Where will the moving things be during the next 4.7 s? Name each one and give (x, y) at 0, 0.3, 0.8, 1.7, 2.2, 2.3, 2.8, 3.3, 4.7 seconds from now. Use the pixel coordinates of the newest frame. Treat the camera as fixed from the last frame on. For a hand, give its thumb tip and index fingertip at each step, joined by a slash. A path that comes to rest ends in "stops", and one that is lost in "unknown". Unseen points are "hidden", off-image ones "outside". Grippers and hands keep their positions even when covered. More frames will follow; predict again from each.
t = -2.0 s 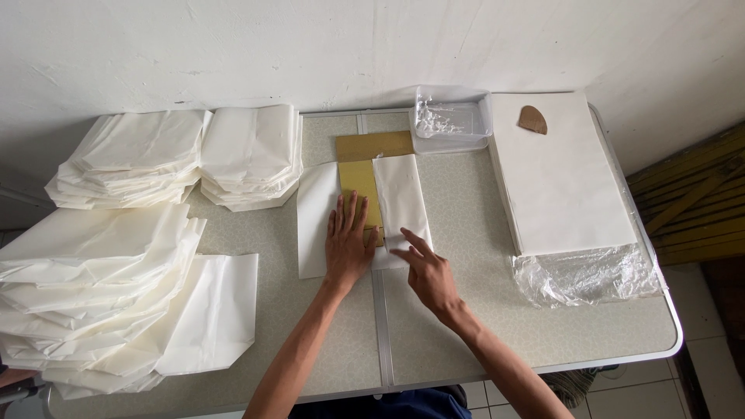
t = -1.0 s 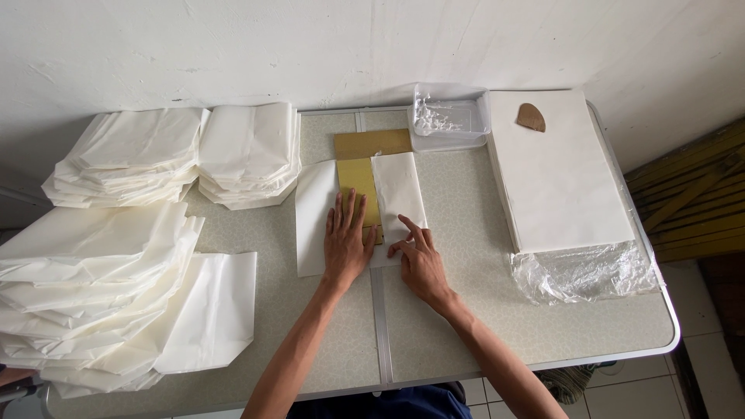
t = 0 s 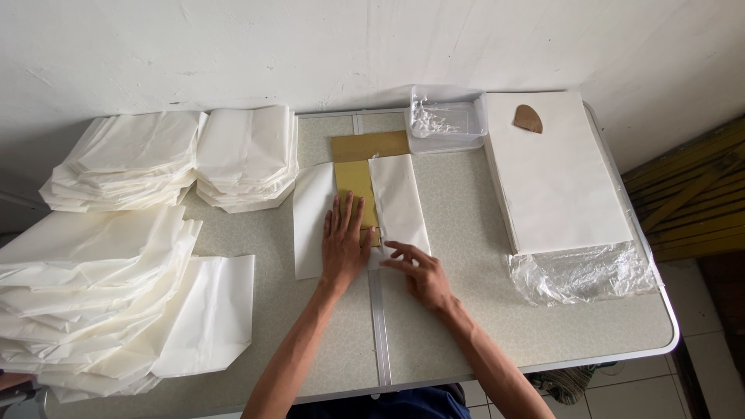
white paper sheet folded into a bag: (389, 213) (387, 216) (388, 219) (383, 227) (375, 219) stops
left hand: (373, 229)/(363, 198) (371, 232)/(363, 205) (327, 220)/(291, 206) (373, 225)/(370, 199) (382, 219)/(371, 201) (376, 212)/(373, 196) (375, 222)/(365, 196) (378, 229)/(366, 200) (389, 280)/(374, 217)
right hand: (404, 260)/(380, 265) (429, 236)/(412, 224) (412, 213)/(401, 197) (400, 233)/(395, 203) (390, 225)/(395, 194) stops

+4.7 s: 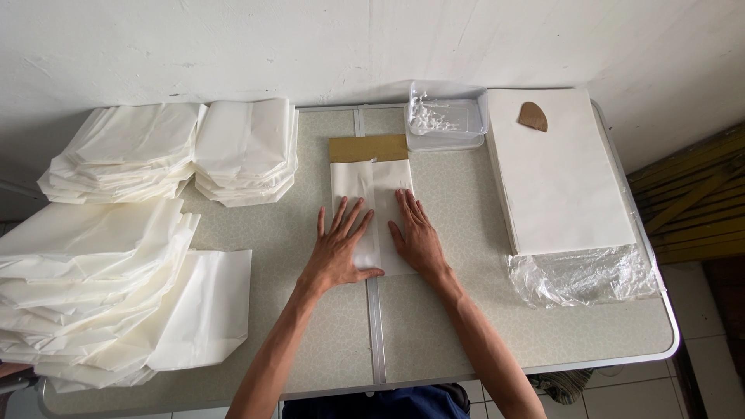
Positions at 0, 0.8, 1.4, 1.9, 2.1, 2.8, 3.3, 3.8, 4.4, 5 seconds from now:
left hand: (386, 277)/(372, 213) (389, 202)/(375, 180) (381, 185)/(365, 161) (387, 196)/(372, 170) (385, 199)/(369, 167) (382, 199)/(367, 166) (382, 199)/(366, 167) (371, 189)/(354, 164) (357, 199)/(342, 194) (352, 198)/(349, 207)
right hand: (390, 223)/(398, 190) (390, 223)/(398, 191) (390, 222)/(404, 189) (390, 222)/(406, 189) (390, 221)/(407, 188) (391, 220)/(413, 188) (391, 219)/(415, 187) (390, 220)/(410, 187) (409, 210)/(427, 177) (410, 188)/(433, 163)

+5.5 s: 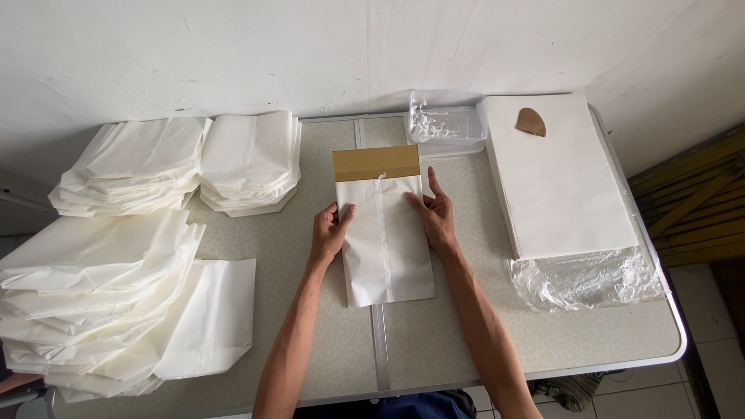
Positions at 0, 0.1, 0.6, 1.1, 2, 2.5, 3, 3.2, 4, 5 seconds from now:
white paper sheet folded into a bag: (384, 237) (384, 238) (384, 231) (370, 204) (372, 207) (368, 216) (372, 217) (370, 217) (372, 219) (375, 224)
golden-brown cardboard template: (376, 163) (377, 164) (384, 156) (352, 126) (355, 134) (357, 152) (363, 154) stops
left hand: (354, 208)/(350, 220) (353, 209)/(350, 220) (351, 205)/(353, 206) (347, 206)/(338, 198) (350, 227)/(315, 179) (380, 272)/(377, 247) (379, 277)/(377, 251) (381, 269)/(377, 265) (385, 269)/(381, 270) (339, 233)/(347, 225)
right hand: (412, 197)/(432, 173) (412, 197)/(432, 173) (415, 193)/(439, 170) (411, 204)/(425, 174) (411, 204)/(431, 173) (385, 267)/(379, 216) (390, 257)/(381, 227) (388, 268)/(389, 221) (388, 276)/(389, 223) (404, 264)/(380, 229)

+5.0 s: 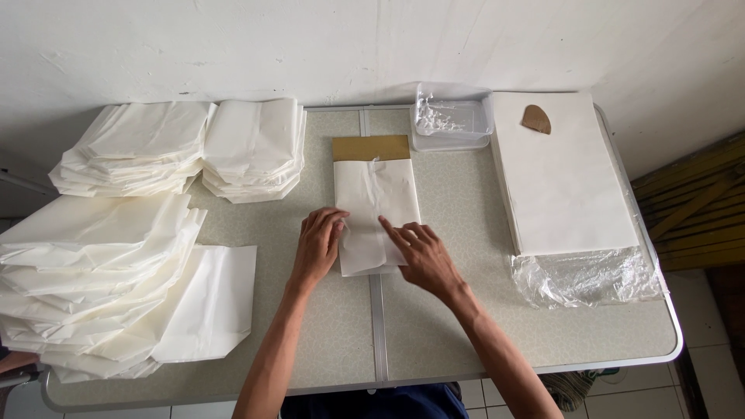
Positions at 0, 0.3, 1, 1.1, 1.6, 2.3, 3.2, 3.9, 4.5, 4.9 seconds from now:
left hand: (341, 222)/(349, 216) (341, 222)/(346, 237) (333, 218)/(346, 236) (337, 221)/(347, 238) (356, 236)/(346, 237) (366, 243)/(361, 225) (393, 239)/(403, 226) (401, 232)/(401, 231) (399, 228)/(399, 221) (374, 250)/(371, 220)
right hand: (405, 256)/(382, 220) (378, 250)/(347, 232) (376, 242)/(341, 217) (374, 237)/(338, 209) (376, 223)/(358, 180) (410, 231)/(403, 193) (421, 246)/(415, 197) (417, 240)/(410, 205) (415, 235)/(403, 208) (416, 241)/(411, 202)

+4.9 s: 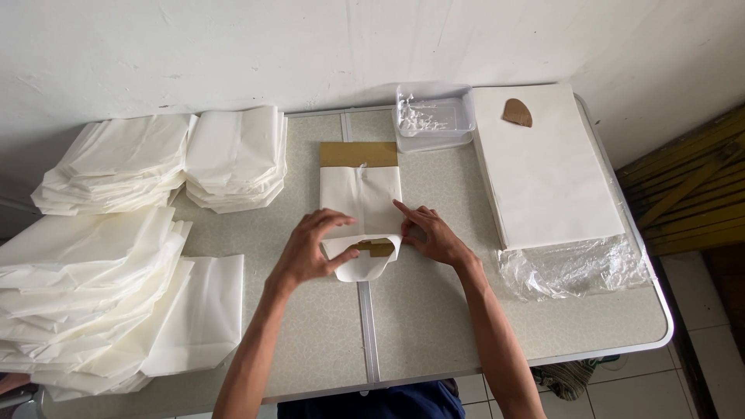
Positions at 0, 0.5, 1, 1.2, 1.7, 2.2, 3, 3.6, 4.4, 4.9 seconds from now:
white paper sheet folded into a bag: (362, 218) (361, 215) (361, 215) (360, 211) (359, 216) (357, 215) (362, 213) (362, 202) (364, 209) (365, 211)
left hand: (358, 253)/(354, 223) (366, 233)/(365, 237) (364, 225)/(363, 224) (364, 223)/(364, 224) (338, 226)/(342, 221) (347, 232)/(342, 229) (357, 215)/(343, 215) (357, 203)/(344, 202) (357, 208)/(349, 207) (369, 201)/(368, 193)
right hand: (403, 241)/(395, 203) (401, 240)/(397, 200) (384, 250)/(391, 191) (367, 250)/(373, 179) (373, 233)/(368, 183) (369, 234)/(374, 177) (375, 217)/(377, 189) (362, 248)/(376, 191) (386, 218)/(393, 187) (386, 219)/(392, 189)

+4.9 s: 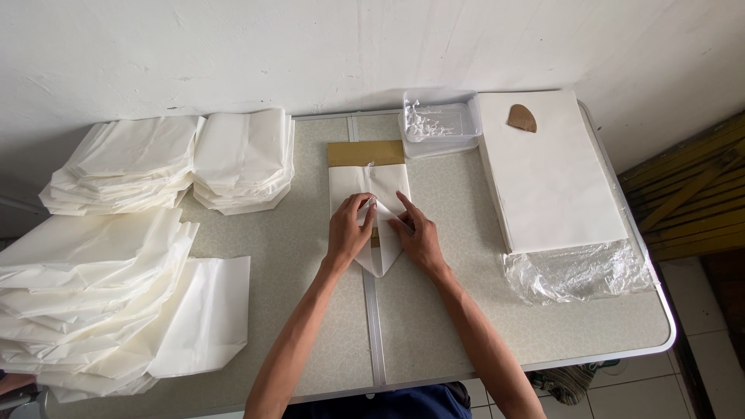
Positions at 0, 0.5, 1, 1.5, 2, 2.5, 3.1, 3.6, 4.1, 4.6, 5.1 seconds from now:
left hand: (375, 205)/(375, 197) (371, 201)/(365, 188) (363, 220)/(360, 199) (358, 229)/(382, 202) (370, 229)/(386, 209) (369, 221)/(369, 210) (391, 232)/(390, 209) (394, 233)/(387, 205) (357, 223)/(355, 193) (380, 237)/(364, 219) (385, 237)/(365, 207)
right hand: (392, 223)/(398, 193) (392, 222)/(399, 192) (391, 216)/(399, 187) (383, 212)/(396, 186) (397, 224)/(403, 192) (396, 220)/(393, 195) (394, 221)/(406, 185) (397, 220)/(399, 190) (399, 227)/(379, 200) (407, 230)/(388, 193) (406, 231)/(390, 193)

